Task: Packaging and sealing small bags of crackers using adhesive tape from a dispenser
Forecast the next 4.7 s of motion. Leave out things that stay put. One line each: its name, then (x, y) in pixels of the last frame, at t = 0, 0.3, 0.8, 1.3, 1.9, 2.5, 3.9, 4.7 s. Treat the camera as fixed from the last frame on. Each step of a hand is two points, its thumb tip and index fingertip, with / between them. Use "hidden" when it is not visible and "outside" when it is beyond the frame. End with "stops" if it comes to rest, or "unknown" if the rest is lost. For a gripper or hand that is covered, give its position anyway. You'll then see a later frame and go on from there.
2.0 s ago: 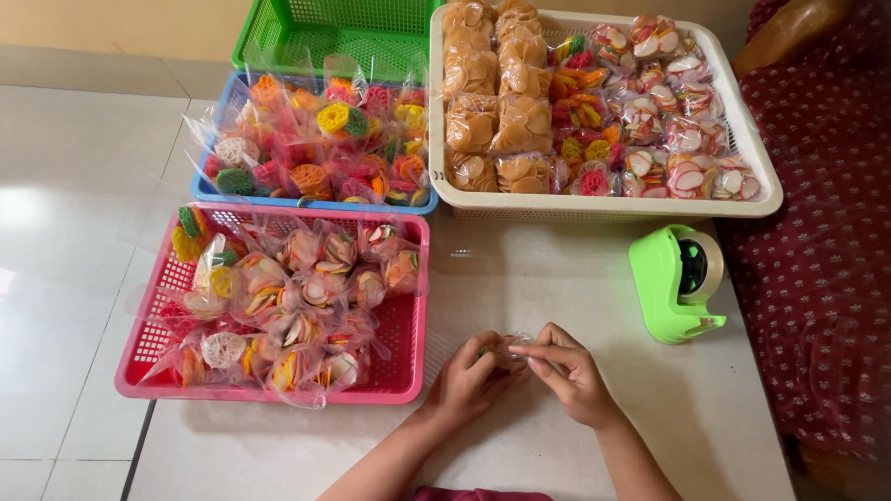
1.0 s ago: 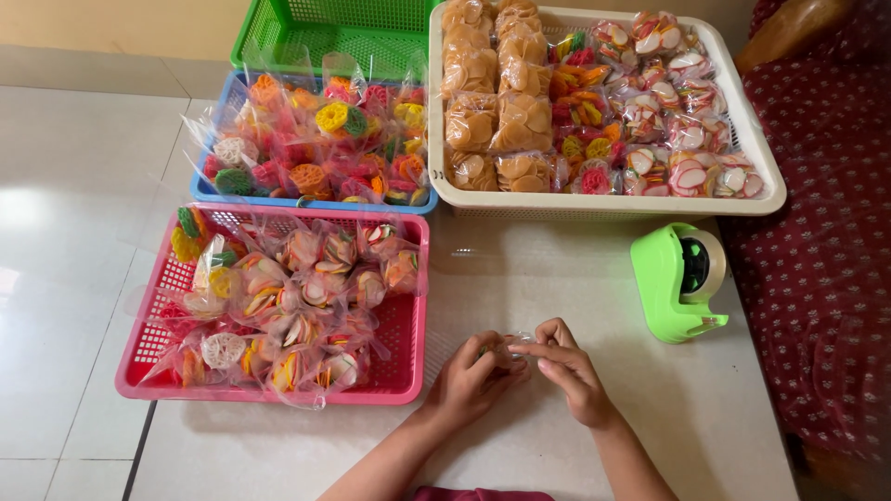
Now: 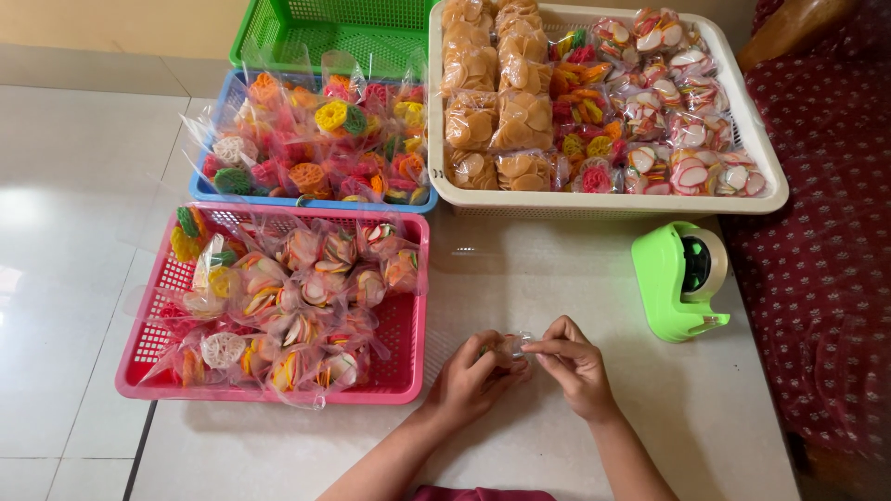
left hand: (522, 373)/(506, 364) (519, 371)/(513, 347) (519, 372)/(508, 360) stops
right hand: (539, 352)/(525, 347) (529, 361)/(514, 343) (534, 359)/(518, 345) (542, 350)/(522, 336) (540, 350)/(520, 342) (529, 354)/(512, 336) (524, 370)/(546, 350) (517, 367)/(519, 349)

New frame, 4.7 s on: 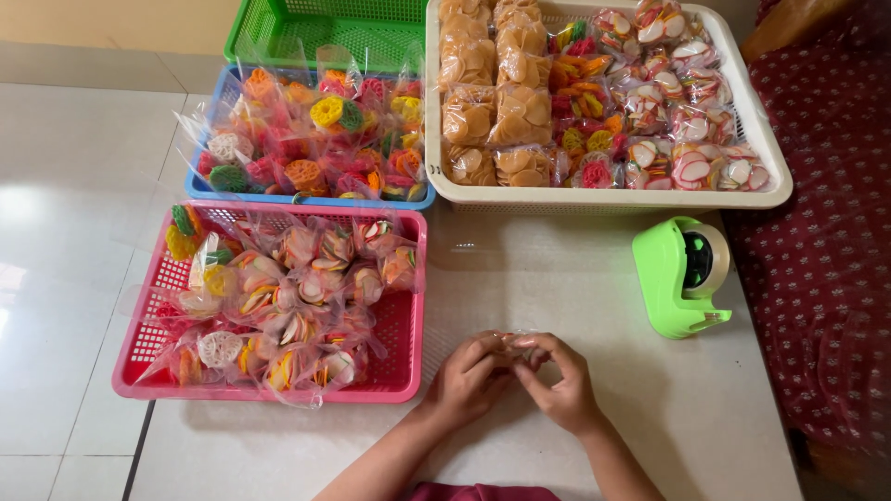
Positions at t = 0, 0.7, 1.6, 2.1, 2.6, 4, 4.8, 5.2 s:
small clear bag of colourful-rimmed round crackers: (512, 352) (507, 353) (503, 354) (510, 364) (512, 369) (509, 369) (503, 369) (503, 363)
left hand: (515, 368)/(510, 360) (513, 370)/(500, 355) (508, 360)/(499, 342) (515, 313)/(516, 314) (501, 336)/(532, 316) (523, 304)/(520, 323) (506, 299)/(503, 307) (497, 300)/(503, 298)
right hand: (516, 364)/(518, 346) (521, 365)/(518, 342) (506, 375)/(514, 333) (492, 379)/(496, 345) (487, 381)/(494, 349) (487, 385)/(502, 352) (498, 383)/(510, 334) (500, 382)/(513, 332)

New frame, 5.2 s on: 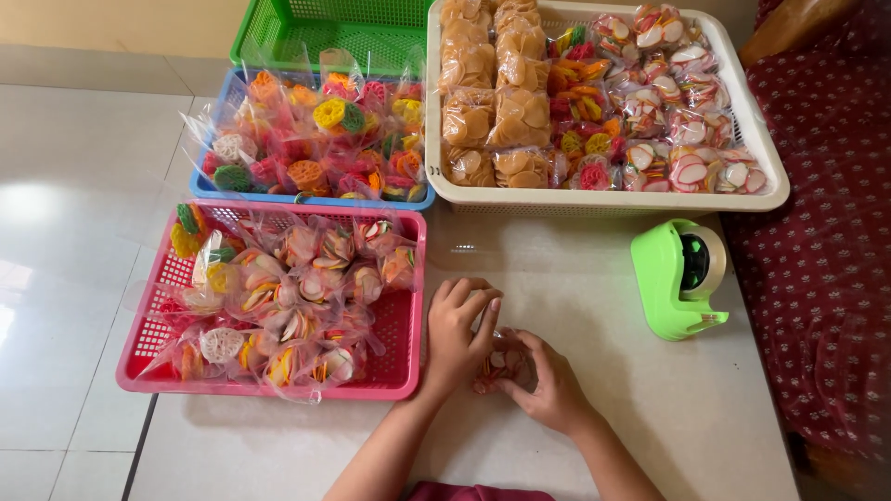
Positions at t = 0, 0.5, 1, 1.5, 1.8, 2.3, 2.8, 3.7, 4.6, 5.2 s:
left hand: (495, 299)/(501, 298) (507, 335)/(507, 331) (475, 326)/(496, 313) (475, 339)/(499, 314) (490, 359)/(492, 309) (501, 372)/(498, 345) (503, 376)/(494, 353) stops
right hand: (498, 382)/(511, 332) (498, 384)/(512, 340) (499, 383)/(507, 335) (498, 383)/(507, 335) (497, 383)/(504, 334) (499, 385)/(506, 337) (511, 378)/(505, 353) (519, 363)/(511, 375) (518, 363)/(520, 383) (517, 369)/(522, 391)

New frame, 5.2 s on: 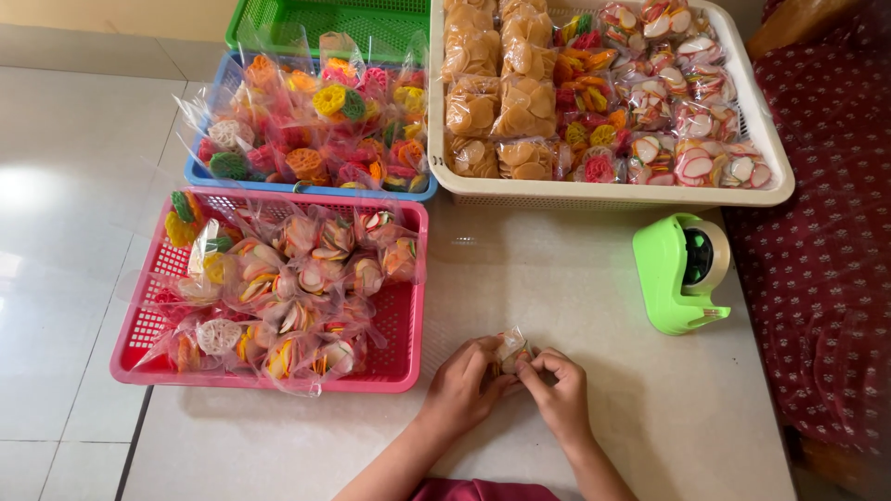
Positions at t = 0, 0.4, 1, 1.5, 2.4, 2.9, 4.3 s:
small clear bag of colourful-rimmed round crackers: (511, 356) (512, 356) (517, 357) (494, 354) (558, 311) (761, 24) (634, 55)
left hand: (512, 374)/(499, 349) (513, 373)/(501, 362) (517, 375)/(505, 362) (509, 355)/(488, 329) (553, 319)/(545, 305) (739, 53)/(729, 5) (625, 46)/(627, 39)
right hand: (520, 362)/(525, 385) (515, 363)/(537, 391) (521, 367)/(566, 396) (510, 385)/(501, 336) (571, 330)/(563, 303) (764, 40)/(783, 7) (646, 84)/(632, 50)

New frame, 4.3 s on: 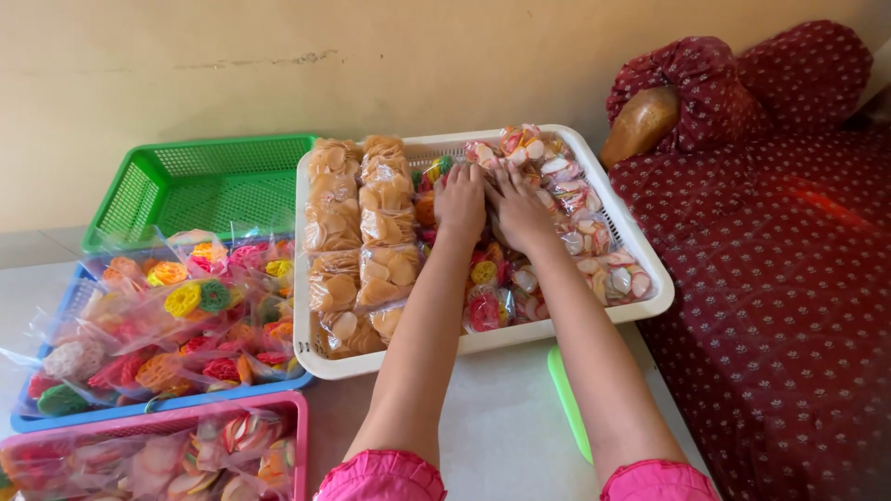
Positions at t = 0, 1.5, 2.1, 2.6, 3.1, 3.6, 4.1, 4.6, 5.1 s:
left hand: (476, 180)/(478, 173) outside outside outside outside outside outside/(222, 494) (167, 429)/(184, 427) (198, 489)/(201, 435)
right hand: (503, 213)/(482, 184) outside (266, 496)/(275, 492) outside outside outside outside outside outside

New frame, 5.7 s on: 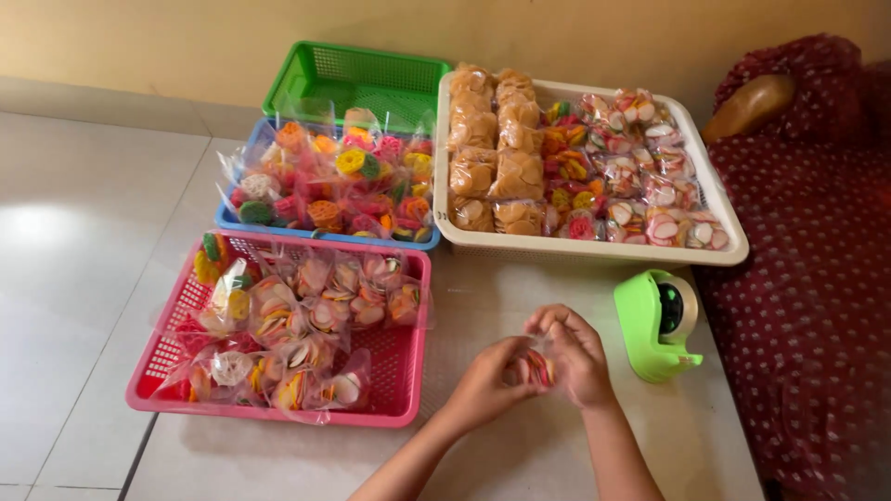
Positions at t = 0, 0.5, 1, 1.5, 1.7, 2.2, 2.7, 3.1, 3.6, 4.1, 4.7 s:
small clear bag of red and white round crackers: (535, 367) (513, 359) (503, 364) (515, 364) (517, 369) (509, 370) (514, 373) (501, 366) (512, 387) (520, 408) (499, 442)
left hand: (546, 392)/(535, 347) (512, 360)/(516, 343) (498, 348)/(492, 359) (503, 355)/(505, 358) (505, 356)/(509, 363) (494, 345)/(497, 353) (509, 368)/(505, 369) (494, 347)/(494, 345) (519, 375)/(510, 379) (534, 408)/(526, 400) (520, 429)/(520, 421)
right hand: (555, 327)/(547, 334) (547, 352)/(543, 350) (521, 364)/(522, 366) (543, 354)/(542, 360) (517, 369)/(513, 374) (550, 359)/(548, 365) (522, 371)/(529, 376) (533, 369)/(538, 379) (555, 358)/(556, 373) (540, 370)/(542, 376) (557, 439)/(537, 431)

